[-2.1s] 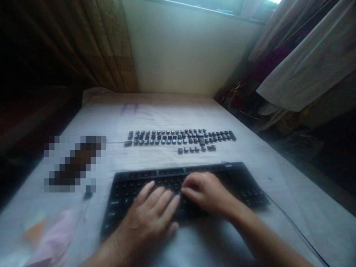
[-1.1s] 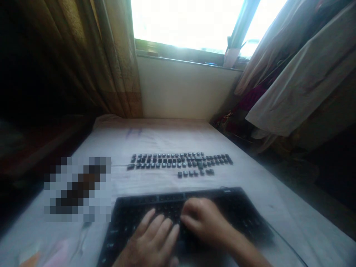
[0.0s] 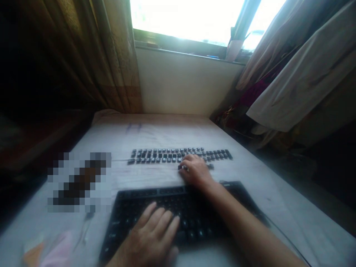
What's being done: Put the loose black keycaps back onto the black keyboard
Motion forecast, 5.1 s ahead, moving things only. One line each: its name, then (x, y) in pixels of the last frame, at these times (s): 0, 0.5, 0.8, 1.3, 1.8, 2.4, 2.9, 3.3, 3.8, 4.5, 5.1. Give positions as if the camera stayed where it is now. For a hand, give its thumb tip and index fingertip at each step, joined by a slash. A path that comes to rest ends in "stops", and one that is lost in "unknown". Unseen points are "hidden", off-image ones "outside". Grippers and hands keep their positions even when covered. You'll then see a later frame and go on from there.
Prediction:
black keyboard: (185, 217) (185, 217) (185, 217) (185, 217) (185, 217) (185, 217) (185, 217) (185, 217) (185, 217) (182, 214) (176, 215)
black keycap: (180, 168) (189, 210) (188, 211) (187, 212) (188, 211) (187, 211) hidden hidden hidden hidden hidden
left hand: (180, 244)/(180, 222) (179, 243)/(179, 221) (186, 245)/(185, 220) (188, 243)/(188, 219) (188, 243)/(187, 218) (186, 240)/(187, 220) (188, 240)/(188, 219) (187, 241)/(188, 219) (187, 241)/(188, 219) (185, 242)/(182, 214) (171, 236)/(173, 210)
right hand: (181, 169)/(180, 167) (193, 215)/(189, 212) (192, 216)/(188, 214) (190, 216)/(187, 214) (191, 215)/(188, 214) (191, 215)/(189, 215) (193, 207)/(189, 211) (191, 209)/(190, 213) (194, 203)/(194, 209) (201, 186)/(195, 186) (188, 170)/(186, 166)

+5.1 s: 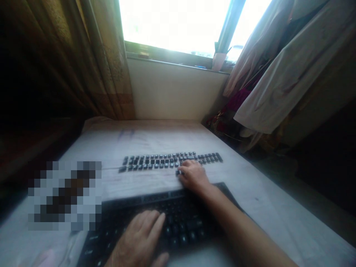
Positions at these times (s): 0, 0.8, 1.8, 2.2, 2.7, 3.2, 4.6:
black keyboard: (167, 222) (165, 224) (166, 223) (166, 222) (167, 224) (166, 224) (160, 220)
black keycap: (178, 173) (181, 214) (178, 217) (178, 216) (177, 218) hidden hidden
left hand: (163, 245)/(164, 218) (166, 246)/(169, 221) (176, 246)/(177, 222) (176, 246)/(178, 223) (175, 244)/(178, 224) (174, 243)/(178, 224) (167, 241)/(169, 221)
right hand: (180, 175)/(178, 171) (185, 219)/(181, 214) (182, 221)/(177, 219) (180, 213)/(180, 217) (180, 215)/(180, 221) (189, 199)/(188, 205) (185, 173)/(182, 171)

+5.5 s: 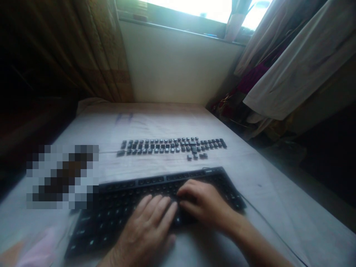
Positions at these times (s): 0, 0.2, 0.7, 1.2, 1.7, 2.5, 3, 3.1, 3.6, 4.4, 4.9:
black keycap: (179, 199) (178, 197) (178, 197) (178, 197) (179, 199) (179, 194) (182, 189) (181, 194) (179, 199) (175, 207) (172, 214)
left hand: (177, 231)/(176, 207) (177, 229)/(177, 205) (176, 227)/(177, 203) (177, 226)/(177, 203) (175, 226)/(179, 205) (176, 226)/(178, 204) (174, 227)/(175, 206) (173, 227)/(174, 207) (172, 226)/(173, 204) (169, 227)/(175, 206) (169, 224)/(172, 216)
right hand: (185, 202)/(178, 200) (184, 202)/(178, 200) (181, 198)/(176, 200) (182, 196)/(176, 199) (182, 200)/(176, 199) (182, 193)/(180, 198) (187, 190)/(182, 193) (187, 195)/(181, 197) (182, 200)/(178, 198) (187, 218)/(179, 218) (190, 225)/(176, 220)

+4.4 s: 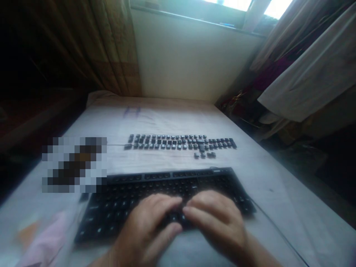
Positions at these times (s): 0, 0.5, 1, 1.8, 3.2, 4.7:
black keycap: (184, 205) (180, 211) (180, 213) (179, 210) (185, 196) hidden
left hand: (174, 224)/(182, 203) (175, 220)/(178, 213) (178, 221)/(184, 217) (180, 212)/(178, 234) (181, 220)/(186, 200) (181, 222)/(183, 205)
right hand: (195, 216)/(186, 215) (198, 224)/(183, 218) (191, 212)/(185, 216) (184, 214)/(182, 206) (188, 198)/(183, 195) (197, 181)/(196, 186)

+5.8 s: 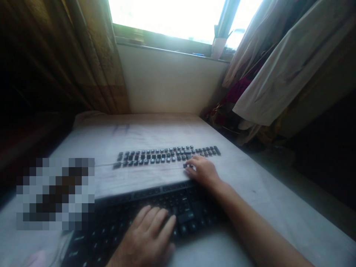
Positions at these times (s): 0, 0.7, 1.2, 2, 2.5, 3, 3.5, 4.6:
black keycap: (186, 165) (183, 209) (183, 208) (183, 208) (183, 208) (183, 208) (183, 205) hidden
left hand: (173, 238)/(175, 221) (172, 237)/(176, 220) (178, 240)/(180, 218) (183, 240)/(184, 222) (183, 239)/(185, 222) (183, 239)/(184, 222) (183, 238)/(184, 221) (177, 236)/(179, 218)
right hand: (187, 168)/(186, 166) (188, 213)/(184, 211) (187, 212)/(184, 209) (186, 211)/(183, 208) (186, 212)/(183, 209) (186, 211)/(183, 207) (185, 204)/(183, 207) (213, 179)/(211, 182)

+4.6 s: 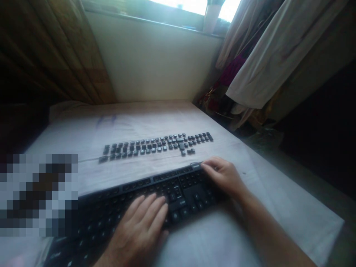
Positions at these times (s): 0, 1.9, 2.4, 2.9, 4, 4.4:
black keycap: (183, 153) (183, 153) (183, 153) (183, 156) (204, 187) (203, 187)
right hand: (204, 165)/(202, 168) (192, 155)/(185, 153) (189, 156)/(183, 154) (185, 157)/(182, 154) (207, 190)/(201, 189) (205, 189)/(201, 189)

